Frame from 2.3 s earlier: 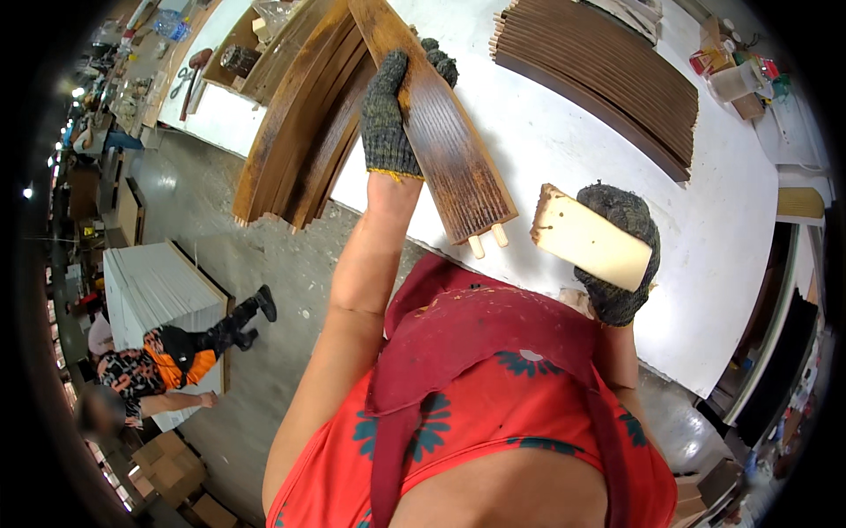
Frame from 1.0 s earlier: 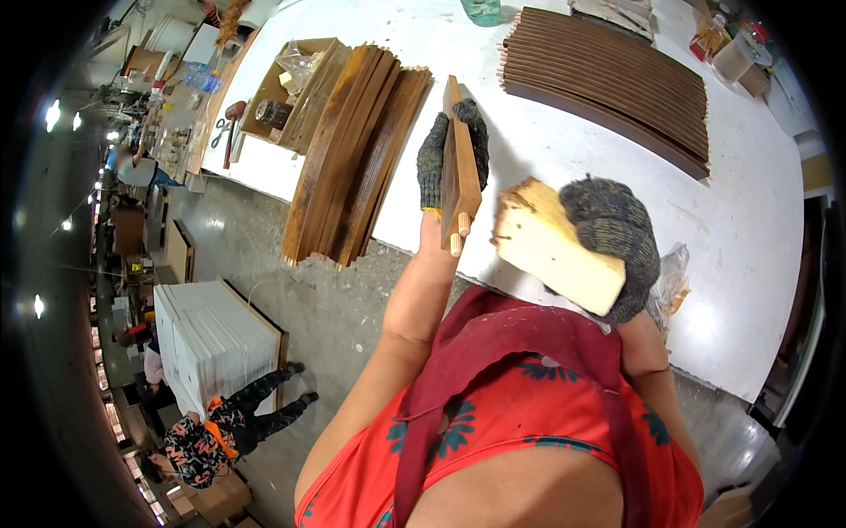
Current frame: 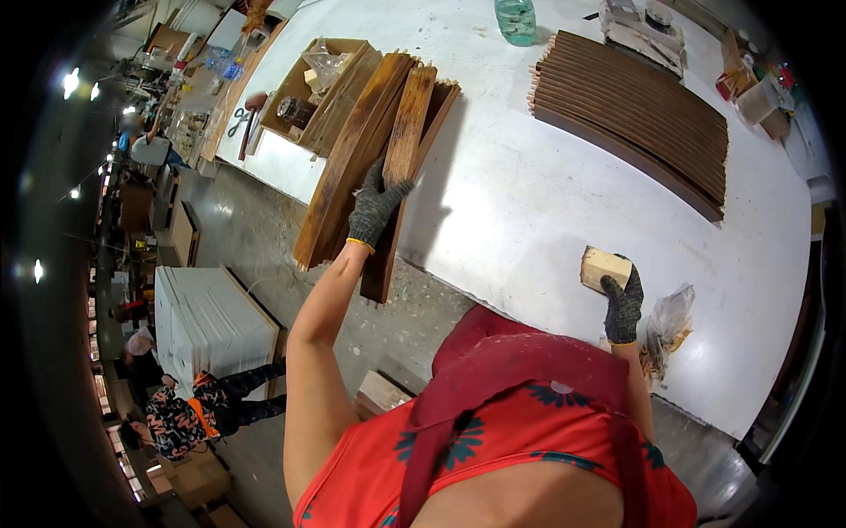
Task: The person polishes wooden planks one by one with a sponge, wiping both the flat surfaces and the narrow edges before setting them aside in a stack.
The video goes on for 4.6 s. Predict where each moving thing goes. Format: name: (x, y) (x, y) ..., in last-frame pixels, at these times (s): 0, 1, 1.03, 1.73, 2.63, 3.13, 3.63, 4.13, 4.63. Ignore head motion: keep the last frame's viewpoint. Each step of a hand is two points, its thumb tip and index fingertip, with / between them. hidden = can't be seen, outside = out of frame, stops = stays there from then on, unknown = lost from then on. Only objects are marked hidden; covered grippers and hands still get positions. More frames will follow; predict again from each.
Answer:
yellow sponge: (604, 269) (693, 238) (705, 236) (708, 237) (746, 264) (607, 256) (667, 129) (571, 331) (675, 248)
curved wooden plank with dowels: (634, 156) (634, 156) (634, 156) (626, 161) (605, 130) (538, 146) (509, 180) (504, 174) (473, 108)
left hand: (407, 185)/(386, 161) (423, 189)/(424, 167) (436, 193)/(437, 170) (626, 206)/(649, 175) (621, 147)/(626, 103) (563, 166)/(551, 111) (540, 185)/(559, 144) (537, 211)/(546, 123) (534, 153)/(493, 77)
right hand: (605, 278)/(617, 258) (693, 244)/(705, 231) (703, 241)/(712, 228) (714, 244)/(720, 224) (729, 291)/(768, 248) (633, 270)/(677, 204) (632, 198)/(698, 126) (626, 337)/(618, 269) (646, 292)/(703, 220)

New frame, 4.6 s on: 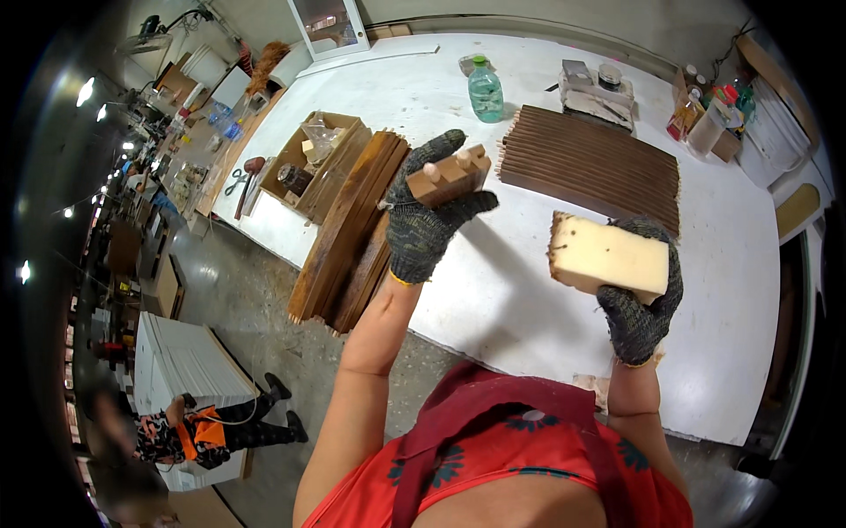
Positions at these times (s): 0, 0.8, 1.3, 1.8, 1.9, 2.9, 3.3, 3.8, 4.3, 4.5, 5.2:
yellow sponge: (608, 257) (492, 247) (485, 264) (575, 174) (619, 195) (562, 226) (513, 197) (437, 119) (488, 313) (522, 321) (438, 60)
curved wooden plank with dowels: (448, 178) (451, 195) (444, 204) (427, 195) (455, 126) (420, 206) (418, 230) (450, 232) (393, 231) (391, 232) (449, 221)
left hand: (494, 208)/(463, 151) (449, 199)/(450, 167) (463, 208)/(451, 173) (449, 224)/(428, 186) (448, 192)/(404, 135) (406, 239)/(406, 211) (424, 256)/(423, 248) (447, 265)/(447, 255) (374, 237)/(361, 215) (357, 230)/(344, 209) (436, 237)/(456, 242)
right hand: (589, 296)/(630, 232) (475, 298)/(499, 216) (477, 300)/(490, 217) (570, 203)/(606, 158) (618, 215)/(633, 188) (573, 236)/(586, 211) (526, 209)/(539, 172) (430, 146)/(452, 98) (492, 327)/(485, 303) (522, 332)/(521, 307) (441, 61)/(449, 28)

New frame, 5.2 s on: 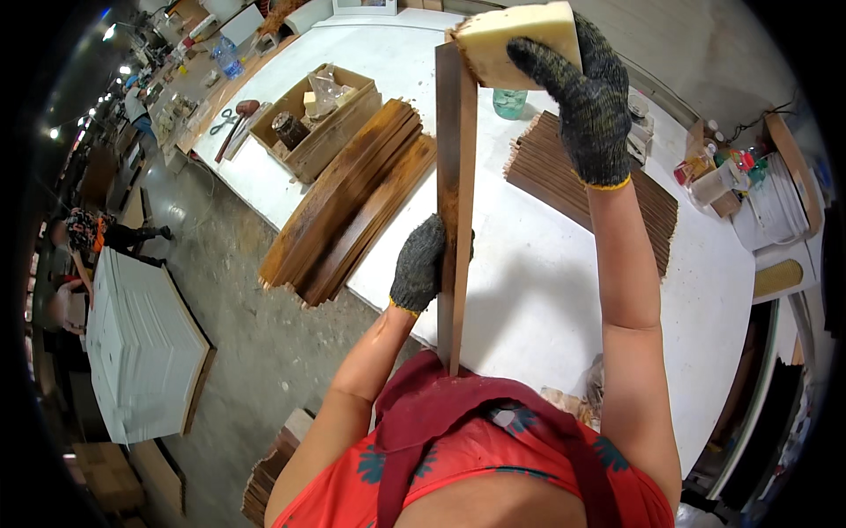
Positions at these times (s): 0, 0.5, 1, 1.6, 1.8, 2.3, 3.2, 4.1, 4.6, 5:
yellow sponge: (518, 45) (467, 268) (524, 322) (532, 303) (539, 316) (492, 332) (534, 301) (564, 318) (535, 328) (518, 328)
curved wooden plank with dowels: (455, 211) (417, 204) (389, 201) (443, 206) (444, 211) (447, 213) (443, 216) (438, 217) (448, 217) (460, 225)
left hand: (444, 227)/(460, 235) (391, 187)/(423, 194) (335, 154)/(361, 145) (448, 185)/(444, 167) (444, 184)/(445, 171) (448, 190)/(444, 177) (441, 181)/(453, 175) (429, 174)/(448, 163) (437, 170)/(455, 162) (452, 185)/(466, 172)
right hand: (525, 48)/(537, 17) (462, 292)/(473, 250) (528, 329)/(524, 302) (554, 302)/(538, 282) (526, 333)/(554, 298) (505, 361)/(484, 345) (538, 336)/(525, 307) (541, 339)/(575, 300) (529, 351)/(551, 321) (518, 364)/(522, 341)

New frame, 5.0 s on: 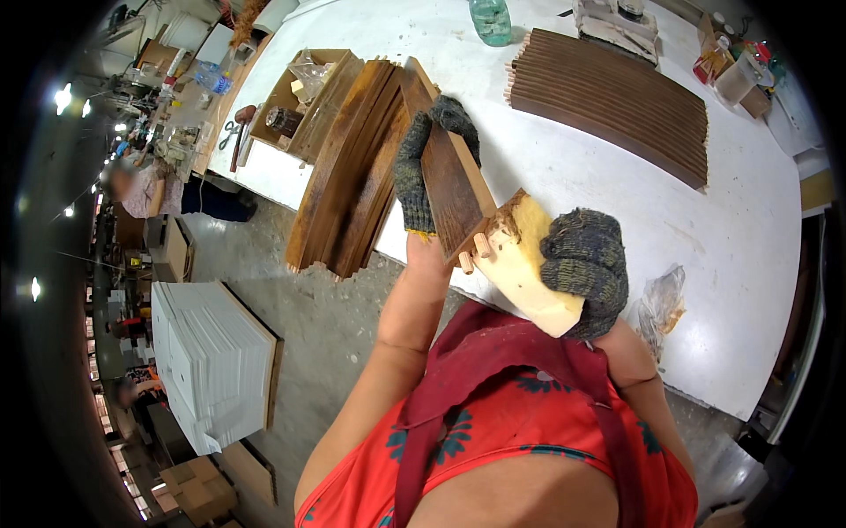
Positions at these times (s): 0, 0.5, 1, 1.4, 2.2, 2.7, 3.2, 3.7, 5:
yellow sponge: (526, 264) (535, 292) (498, 284) (607, 273) (570, 297) (605, 245) (606, 246) (602, 247) (606, 236)
curved wooden plank with dowels: (446, 165) (454, 163) (459, 168) (483, 178) (482, 162) (456, 171) (396, 195) (383, 168) (373, 176)
left hand: (423, 126)/(438, 109) (425, 129)/(444, 110) (441, 154)/(453, 121) (478, 138)/(491, 135) (477, 140)/(494, 132) (453, 140)/(466, 131) (410, 232)/(405, 207) (380, 191)/(368, 162) (386, 201)/(365, 166)
right hand: (535, 305)/(530, 278) (548, 321)/(540, 297) (523, 306)/(501, 285) (613, 285)/(619, 240) (587, 315)/(585, 285) (609, 265)/(614, 235) (623, 251)/(614, 230) (622, 248)/(605, 233) (626, 238)/(608, 228)

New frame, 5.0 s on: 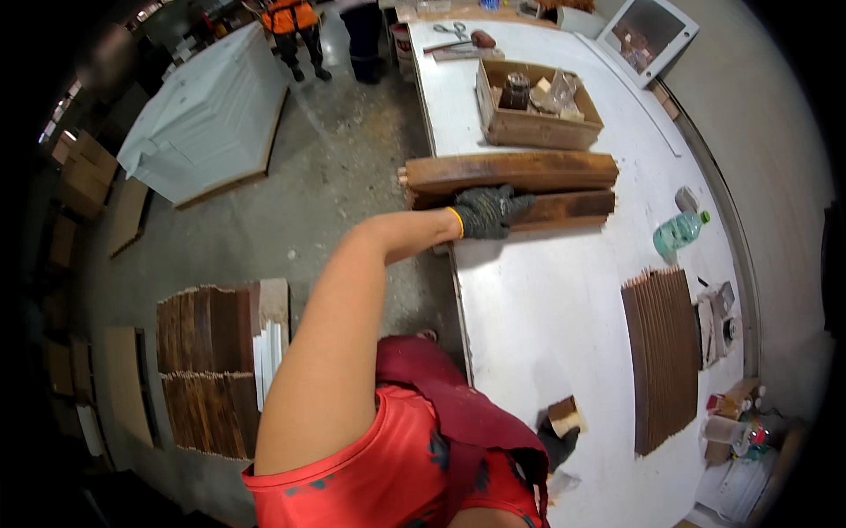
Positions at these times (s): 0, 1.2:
left hand: (506, 232)/(529, 198) (511, 204)/(533, 164)

